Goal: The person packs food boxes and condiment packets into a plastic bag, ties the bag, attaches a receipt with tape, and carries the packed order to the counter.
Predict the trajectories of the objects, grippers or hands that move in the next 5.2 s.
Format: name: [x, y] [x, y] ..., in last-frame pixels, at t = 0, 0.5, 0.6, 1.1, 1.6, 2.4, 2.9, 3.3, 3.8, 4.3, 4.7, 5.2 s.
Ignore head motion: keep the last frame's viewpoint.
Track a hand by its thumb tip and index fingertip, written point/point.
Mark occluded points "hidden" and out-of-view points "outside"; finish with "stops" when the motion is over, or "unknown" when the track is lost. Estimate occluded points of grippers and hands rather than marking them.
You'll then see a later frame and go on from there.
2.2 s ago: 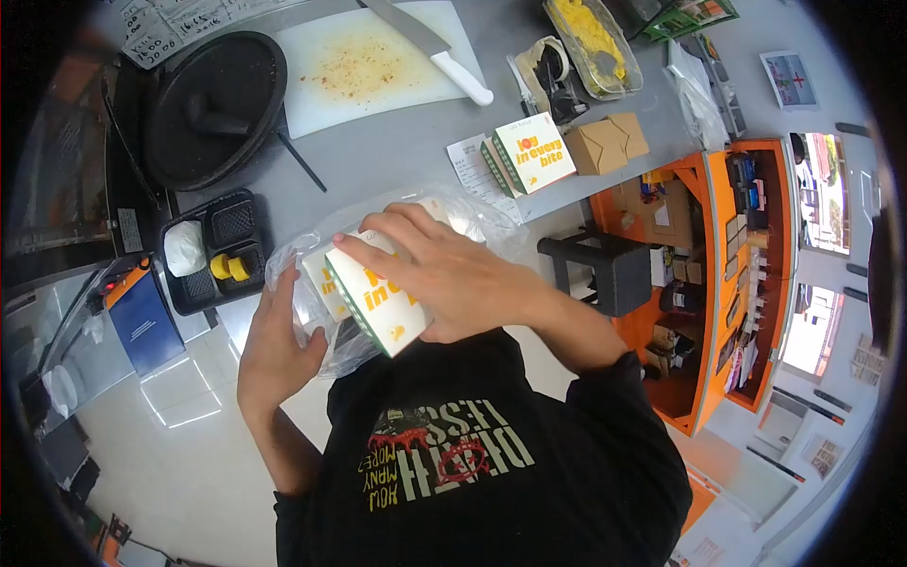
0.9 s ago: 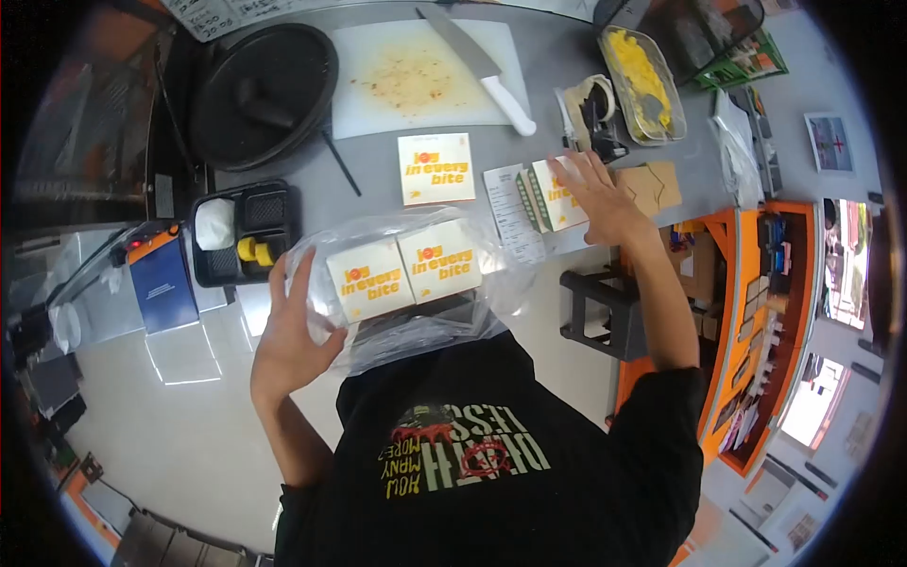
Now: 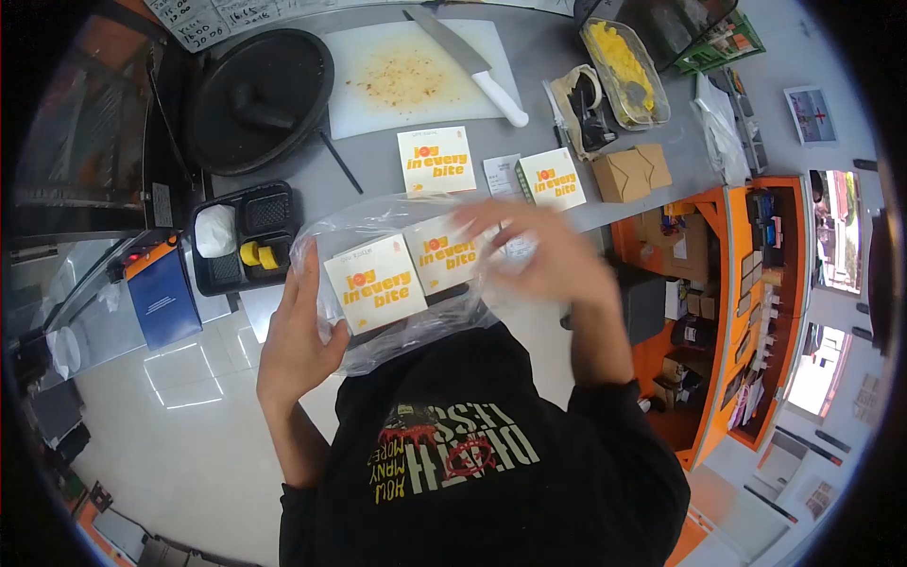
clear plastic bag: [404, 281] [405, 277] [389, 275] [402, 279] [414, 284] [412, 265] [417, 278] [436, 273] [429, 269] [420, 268] [423, 280] [422, 269]
white printed food box: [437, 160] [437, 160] [437, 160] [437, 160] [437, 160] [409, 303] [452, 263] [461, 256] stops
white printed food box: [550, 180] [566, 189] [482, 280] [441, 262] [462, 219] [462, 219] hidden hidden hidden hidden hidden hidden
brown cardboard food box: [621, 176] [621, 176] [621, 176] [621, 176] [621, 176] [621, 176] [621, 176] [624, 175] [623, 178] [359, 299] [381, 295] [381, 295]
left hand: [334, 326]/[313, 240] [337, 327]/[318, 236] [338, 322]/[317, 232] [329, 327]/[318, 244] [322, 349]/[306, 254] [329, 333]/[309, 226] [316, 336]/[309, 234] [322, 350]/[309, 244] [327, 348]/[304, 241] [320, 350]/[298, 244] [293, 343]/[289, 234] [298, 349]/[288, 238]
right hand: [485, 288]/[452, 201] [565, 239]/[573, 124] [496, 319]/[473, 190] [457, 295]/[431, 220] [537, 309]/[467, 242] [462, 332]/[355, 252] [482, 296]/[424, 228] [633, 184]/[612, 130] [635, 214]/[619, 142] [393, 333]/[325, 257] [490, 278]/[479, 214] [648, 173]/[660, 138]

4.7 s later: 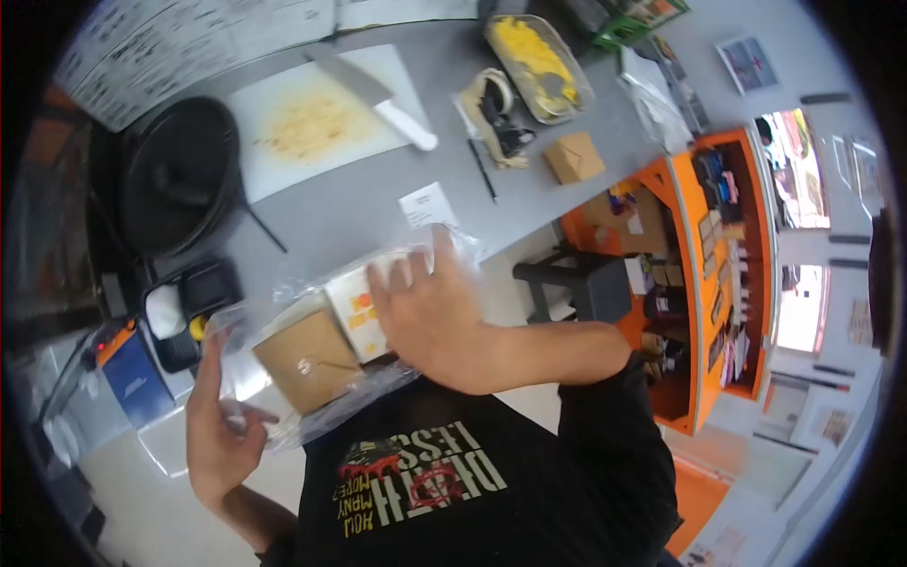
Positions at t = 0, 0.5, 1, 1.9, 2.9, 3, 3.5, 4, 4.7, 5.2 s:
clear plastic bag: [340, 340] [317, 341] [323, 335] [318, 319] [304, 249] [296, 247] [318, 259] [306, 246] [313, 260] [296, 279]
white printed food box: [366, 309] [366, 309] [366, 309] hidden [399, 270] [396, 267] [406, 278] [376, 257] [376, 257] hidden
brown cardboard food box: [308, 361] [308, 361] [308, 361] [308, 361] [286, 290] [279, 286] [288, 298] [262, 292] stops
brown cardboard food box: [574, 157] [572, 157] [597, 164] [385, 319] [380, 218] [374, 216] [427, 248] [384, 341] stops
long paper receipt: [431, 215] [431, 215] [431, 215] [431, 215] [431, 215] [431, 215] [431, 215] [408, 232] [439, 281] [452, 312]
left hand: [240, 418]/[210, 325] [245, 424]/[209, 330] [263, 421]/[215, 332] [243, 398]/[223, 303] [209, 315]/[194, 244] [190, 296]/[179, 247] [401, 260]/[392, 191] [386, 269]/[379, 181] [379, 244]/[341, 173] [458, 350]/[449, 344]
right hand: [409, 322]/[382, 264] [576, 165]/[584, 126] [594, 180]/[610, 130] [444, 341]/[379, 275] [459, 167]/[452, 152] [459, 173]/[448, 160] [490, 223]/[486, 181] [453, 295]/[456, 281] [468, 305]/[464, 297] [469, 308]/[464, 304]

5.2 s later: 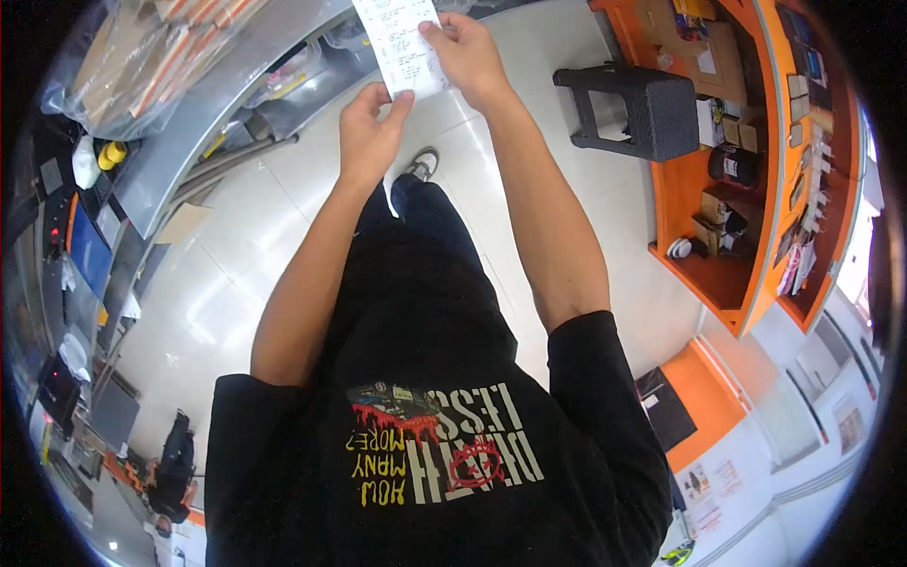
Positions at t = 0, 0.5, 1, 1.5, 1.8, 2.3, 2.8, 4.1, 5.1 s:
long paper receipt: [401, 43] [396, 45] [393, 29] outside outside [397, 28] [419, 64] stops
left hand: [409, 95]/[402, 93] [401, 87]/[403, 91] outside outside outside outside unknown
right hand: [422, 27]/[420, 29] [415, 23]/[413, 26] [409, 19]/[408, 22] [403, 46]/[407, 28] [448, 45]/[453, 13] unknown

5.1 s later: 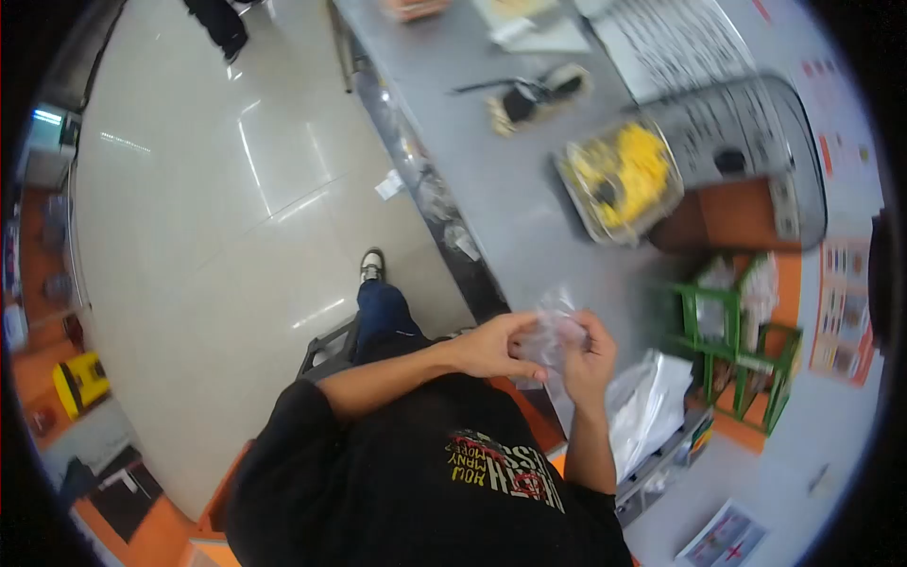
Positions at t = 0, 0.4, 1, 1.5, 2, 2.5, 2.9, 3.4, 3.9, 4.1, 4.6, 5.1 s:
long paper receipt: [390, 184] [390, 184] [340, 183] outside [484, 57] [512, 52] [527, 42] stops
bunch of clear condiment packets: [550, 335] [283, 250] [265, 286] [210, 92] [319, 6] outside outside outside outside outside outside outside
left hand: [540, 372]/[555, 325] [287, 273]/[290, 274] [270, 302]/[269, 309] [210, 107]/[213, 110] [311, 21]/[312, 23] outside outside outside outside outside stops
right hand: [554, 327]/[555, 321] [341, 207]/[340, 210] [338, 190]/[343, 191] outside [517, 55]/[532, 53] [500, 67]/[513, 60] [506, 2]/[526, 3] outside outside outside outside outside

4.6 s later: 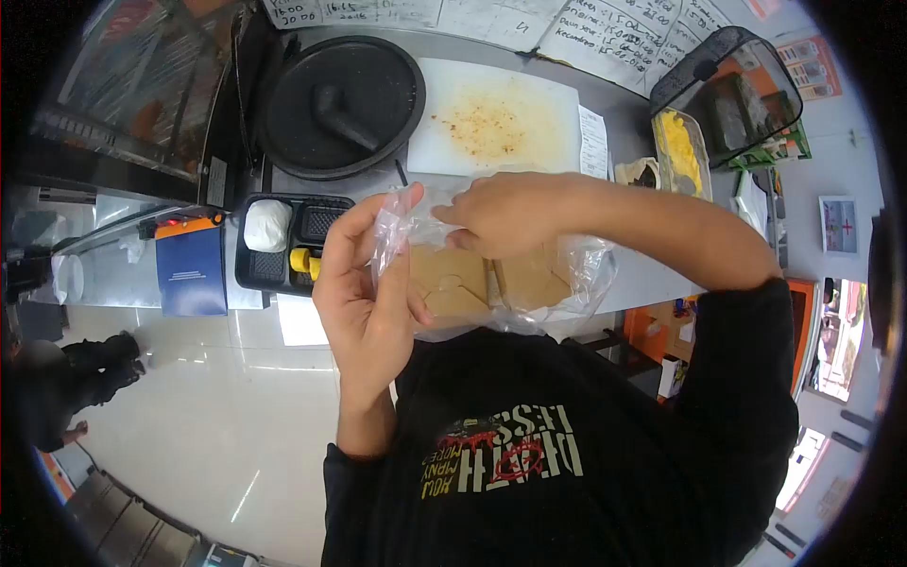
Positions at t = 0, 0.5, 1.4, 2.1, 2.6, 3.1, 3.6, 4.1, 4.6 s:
clear plastic bag: [489, 262] [479, 266] [544, 307] [511, 292] [502, 291] [504, 306] [491, 297] [479, 307] [525, 334]
brown cardboard food box: [448, 283] [448, 283] [524, 288] [519, 287] [519, 287] [519, 287] [519, 287] [532, 285] [616, 257]
brown cardboard food box: [531, 276] [531, 276] [595, 303] [588, 291] [588, 291] [588, 291] [588, 291] [601, 330] [612, 364]
bunch of clear condiment packets: [432, 224] [473, 228] hidden hidden hidden hidden hidden hidden hidden
left hand: [400, 250]/[386, 199] [411, 253]/[386, 199] [510, 354]/[510, 322] [591, 352]/[576, 358] [594, 390]/[593, 387] [506, 331]/[551, 280] [534, 338]/[571, 301] [517, 319]/[536, 294] [651, 367]/[678, 342]
right hand: [457, 241]/[468, 230] [583, 281]/[552, 225] [651, 365]/[654, 372] [541, 354]/[541, 285] [527, 346]/[513, 315] [527, 362]/[526, 350] [499, 384]/[507, 337] [564, 388]/[545, 331] [583, 264]/[544, 260]

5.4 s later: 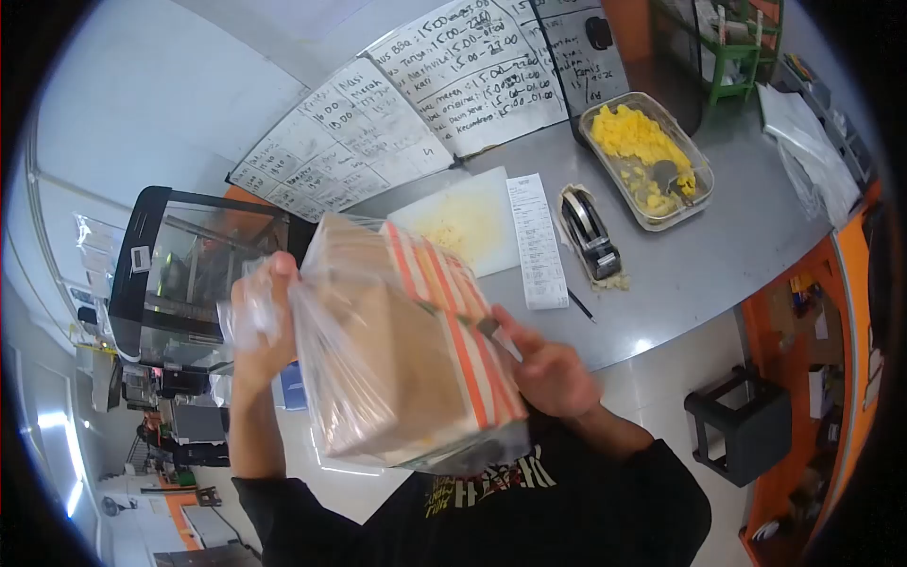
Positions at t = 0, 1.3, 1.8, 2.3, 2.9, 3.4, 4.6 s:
clear plastic bag: [397, 347] [435, 363] [415, 359] [403, 360] [385, 362] [390, 359] [401, 349]
brown cardboard food box: [347, 255] [399, 340] [375, 368] stops
brown cardboard food box: [376, 371] [459, 365] [450, 341] stops
strip of clear tape: hidden hidden hidden [552, 271] [386, 353] [395, 345] [398, 354]
left hand: [281, 262]/[290, 288] [409, 353]/[399, 360] [400, 347]/[387, 350] [389, 349]/[387, 348] [380, 363]/[382, 351] [377, 369]/[383, 352] [384, 365]/[384, 352]
right hand: [565, 395]/[535, 319] [547, 318]/[545, 315] [569, 266]/[569, 265] [564, 274]/[564, 273] [391, 356]/[396, 354] [396, 349]/[393, 340] [407, 359]/[409, 344]

